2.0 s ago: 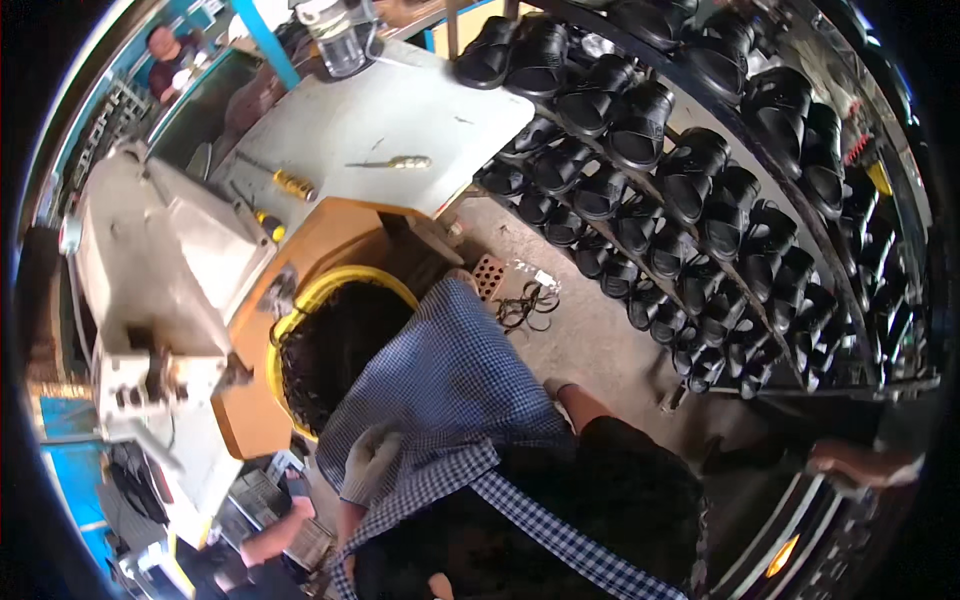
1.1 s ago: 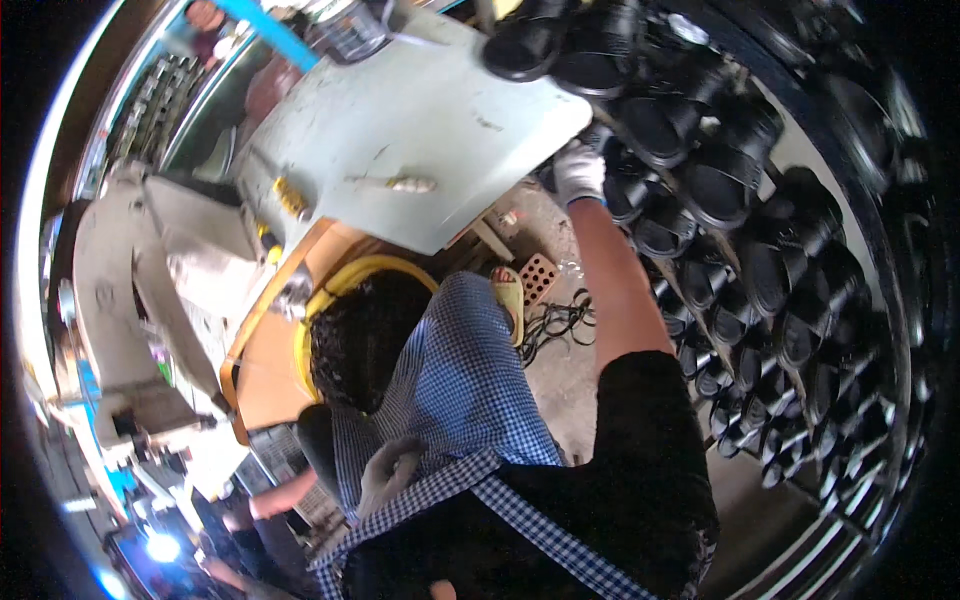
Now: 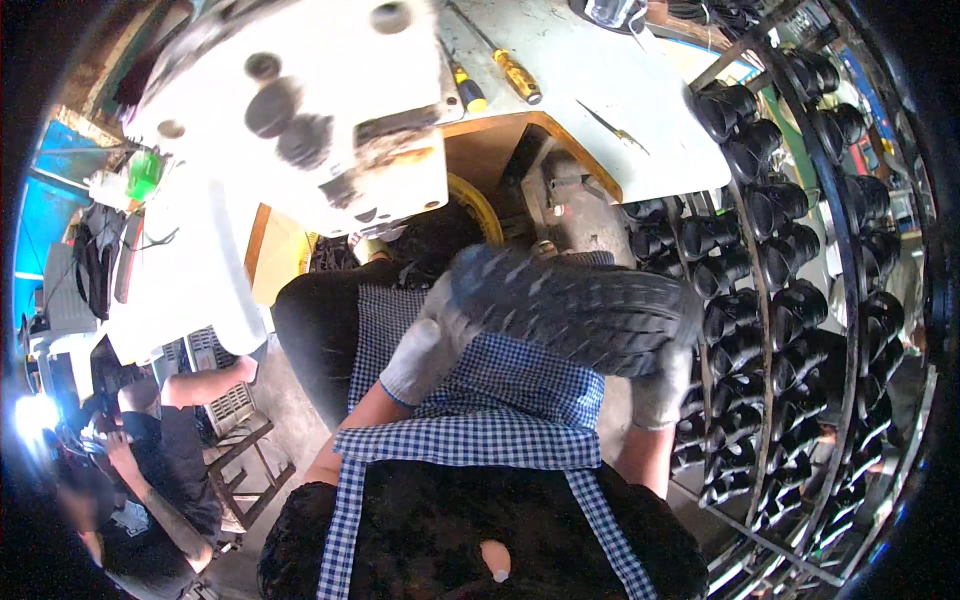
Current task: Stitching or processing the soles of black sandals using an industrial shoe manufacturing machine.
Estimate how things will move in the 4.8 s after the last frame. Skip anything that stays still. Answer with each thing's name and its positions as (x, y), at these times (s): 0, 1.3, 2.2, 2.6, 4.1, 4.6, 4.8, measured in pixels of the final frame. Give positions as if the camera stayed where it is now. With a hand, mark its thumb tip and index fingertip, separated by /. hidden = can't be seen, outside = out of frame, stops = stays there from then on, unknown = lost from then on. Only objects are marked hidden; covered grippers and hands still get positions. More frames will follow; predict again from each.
black sandal: (573, 310) (525, 259) (440, 280) (370, 283) (445, 281) (434, 269) (461, 282)
left hand: (436, 326)/(470, 285) (443, 334)/(479, 246) (301, 287)/(331, 248) (305, 308)/(285, 271) (379, 276)/(379, 231) (356, 273)/(363, 239) (329, 292)/(346, 261)
right hand: (673, 346)/(673, 302) (608, 290)/(599, 217) (480, 319)/(490, 248) (390, 330)/(377, 282) (453, 305)/(451, 221) (533, 263)/(450, 174) (544, 280)/(544, 220)

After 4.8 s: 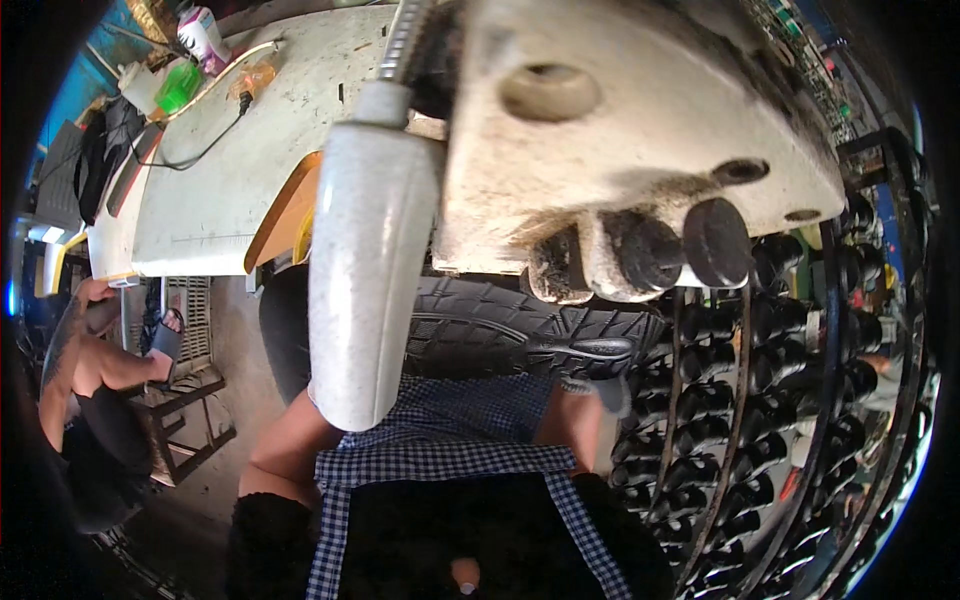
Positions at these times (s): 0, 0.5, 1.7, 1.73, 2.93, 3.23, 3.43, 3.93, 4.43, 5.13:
black sandal: (502, 327) (410, 301) (550, 357) (560, 358) hidden hidden hidden hidden hidden hidden
black sandal: hidden hidden hidden hidden hidden hidden (674, 323) (523, 381) (546, 325) (475, 326)
left hand: (369, 301)/(386, 267) (272, 281)/(298, 254) (442, 329)/(469, 290) (456, 333)/(470, 291) (439, 351)/(435, 341) (442, 353)/(441, 342) (473, 356)/(476, 335) (442, 320)/(473, 301) (481, 388)/(512, 298) (330, 306)/(379, 254)
right hand: (576, 344)/(587, 284) (402, 346)/(400, 304) (637, 390)/(627, 347) (645, 397)/(632, 358) (690, 236)/(701, 235) (701, 251)/(713, 249) (662, 350)/(680, 337) (574, 434)/(581, 383) (628, 368)/(600, 318) (530, 372)/(545, 304)

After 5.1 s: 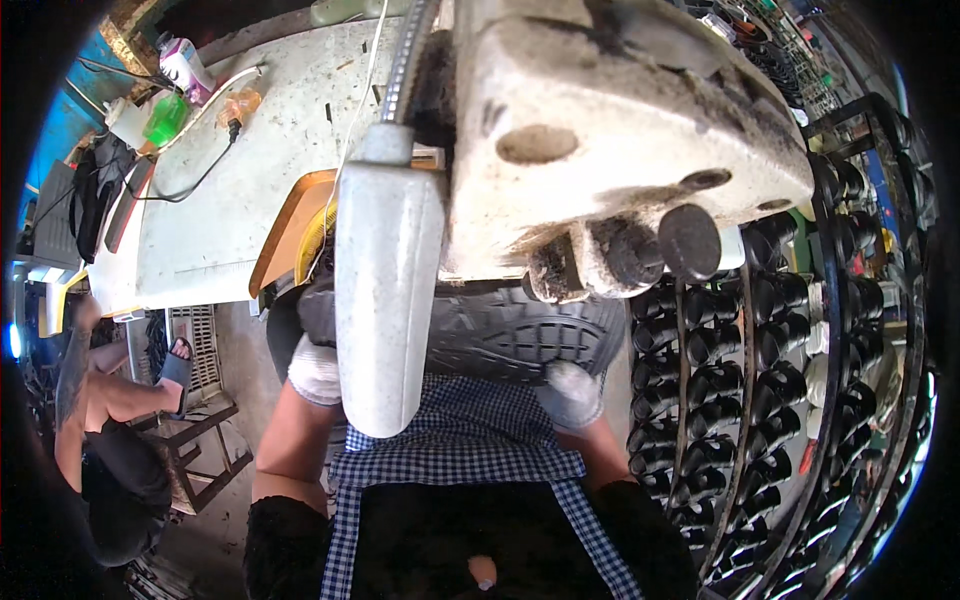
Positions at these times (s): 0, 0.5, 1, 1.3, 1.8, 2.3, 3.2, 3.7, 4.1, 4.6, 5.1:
black sandal: (480, 330) (437, 322) (454, 347) (480, 344) (479, 314) (507, 323) (519, 319) (518, 322) (498, 326) (417, 314) (459, 312)
left hand: (337, 323)/(380, 268) (284, 330)/(327, 272) (411, 313)/(409, 275) (402, 314)/(410, 287) (443, 312)/(412, 251) (374, 309)/(374, 271) (455, 332)/(421, 267) (456, 326)/(420, 271) (355, 301)/(364, 260) (274, 300)/(288, 262) (410, 332)/(394, 260)
right hand: (538, 370)/(547, 302) (458, 370)/(432, 292) (469, 341)/(488, 268) (493, 347)/(508, 297) (494, 318)/(512, 224) (591, 366)/(588, 297) (591, 337)/(579, 277) (605, 338)/(596, 275) (538, 357)/(543, 291) (404, 369)/(403, 312) (463, 360)/(446, 298)

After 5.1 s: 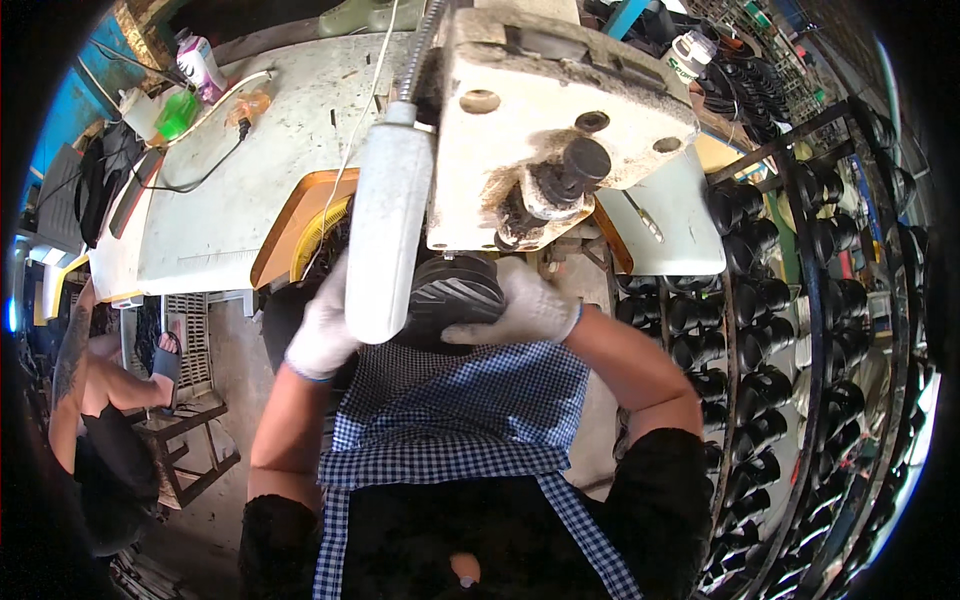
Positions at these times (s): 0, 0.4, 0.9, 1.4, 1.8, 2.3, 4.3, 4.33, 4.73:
black sandal: (447, 300) (485, 296) (505, 314) (580, 368) (661, 276) hidden hidden hidden hidden
black sandal: hidden hidden hidden hidden hidden hidden (632, 187) (633, 198) (507, 347)
small knife with wrapped handle: (645, 216) (645, 216) (645, 216) (645, 216) (645, 216) (653, 233) (593, 125) stops
left hand: (402, 315)/(389, 252) (461, 312)/(455, 260) (402, 303)/(449, 279) (471, 323)/(481, 286) (485, 308)/(490, 296) (644, 241)/(656, 227) (477, 361)/(479, 339) (478, 359)/(481, 336) (426, 316)/(455, 304)
right hand: (449, 345)/(435, 289) (559, 311)/(575, 245) (649, 340)/(618, 309) (593, 422)/(590, 395) (665, 278)/(681, 284) (619, 261)/(630, 262) (641, 218)/(653, 198) (641, 231)/(653, 211) (579, 373)/(570, 337)

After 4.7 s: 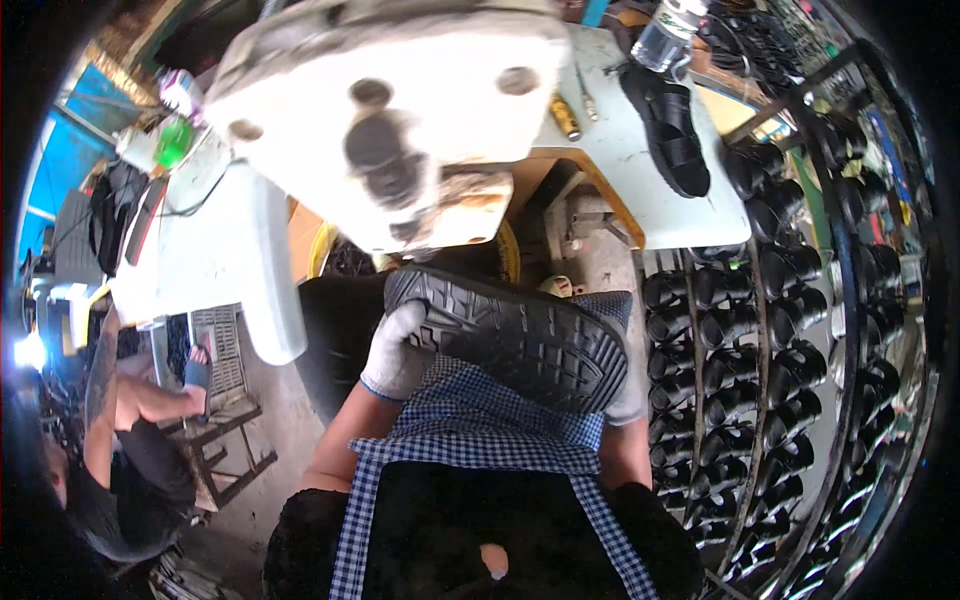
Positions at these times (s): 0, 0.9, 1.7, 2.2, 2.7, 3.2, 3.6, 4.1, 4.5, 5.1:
black sandal: (507, 336) (525, 307) (422, 303) (431, 328) (469, 315) (440, 287) (472, 290) (448, 290) (475, 289) (473, 298)
left hand: (416, 311)/(451, 295) (428, 355)/(463, 288) (286, 329)/(323, 275) (400, 297)/(404, 258) (425, 306)/(414, 270) (428, 298)/(404, 244) (461, 305)/(436, 246) (429, 303)/(407, 243) (402, 287)/(380, 241) (329, 286)/(351, 257)
right hand: (588, 360)/(578, 322) (619, 357)/(611, 291) (435, 345)/(422, 276) (428, 331)/(420, 268) (470, 326)/(483, 270) (443, 301)/(426, 221) (491, 309)/(485, 212) (457, 305)/(443, 218) (566, 245)/(607, 181) (561, 304)/(533, 264)

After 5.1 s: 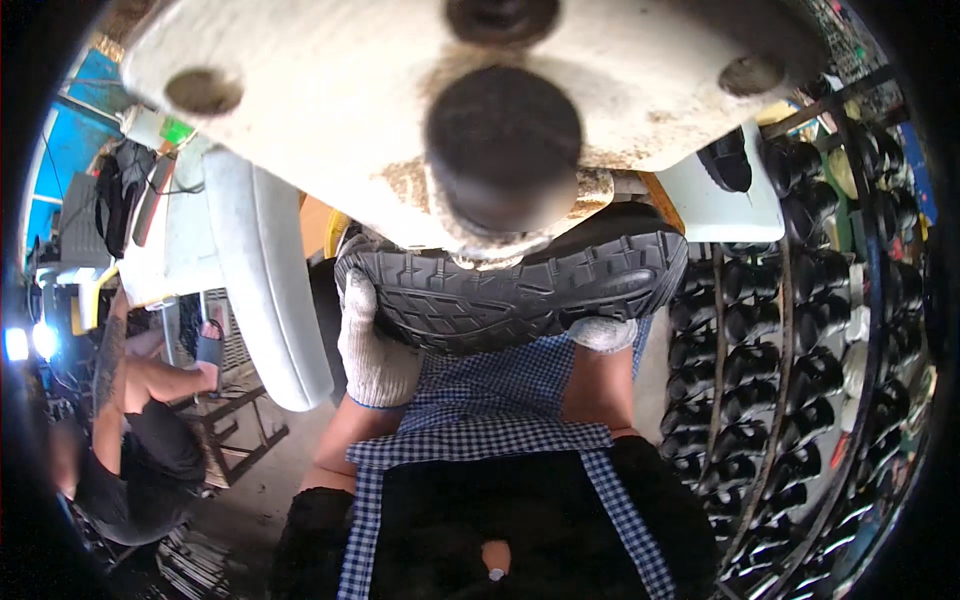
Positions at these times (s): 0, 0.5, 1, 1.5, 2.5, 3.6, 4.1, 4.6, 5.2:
black sandal: (510, 289) (430, 283) (486, 262) (553, 295) (676, 131) (522, 277) (548, 292) (569, 318) (664, 117)
left hand: (351, 273)/(375, 238) (277, 264)/(306, 237) (479, 305)/(456, 232) (439, 301)/(477, 256) (483, 320)/(495, 312) (508, 318)/(497, 250) (456, 308)/(473, 253) (436, 323)/(479, 266) (472, 313)/(482, 296)
right hand: (602, 299)/(574, 254) (417, 337)/(408, 293) (498, 324)/(472, 234) (668, 331)/(668, 283) (694, 213)/(701, 181) (584, 315)/(572, 276) (656, 328)/(668, 271) (684, 345)/(677, 296) (692, 205)/(692, 167)

